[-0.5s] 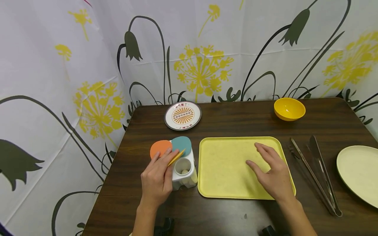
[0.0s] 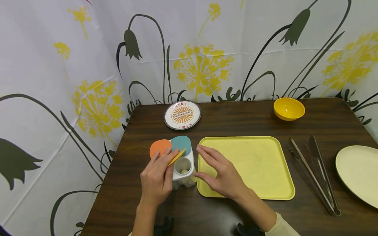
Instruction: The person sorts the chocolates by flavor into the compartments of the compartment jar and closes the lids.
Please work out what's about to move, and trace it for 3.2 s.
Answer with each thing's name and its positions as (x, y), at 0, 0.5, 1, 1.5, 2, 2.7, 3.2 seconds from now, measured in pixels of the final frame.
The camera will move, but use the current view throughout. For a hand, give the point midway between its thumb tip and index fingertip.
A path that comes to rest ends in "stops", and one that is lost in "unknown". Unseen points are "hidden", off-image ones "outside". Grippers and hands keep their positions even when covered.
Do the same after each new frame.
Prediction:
yellow flip lid of the compartment jar: (177, 157) (177, 160) (180, 165) (181, 167) stops
left hand: (168, 156) (169, 158) (173, 163) (171, 160) (172, 162) stops
right hand: (189, 161) (176, 163) (178, 166) (177, 171) stops

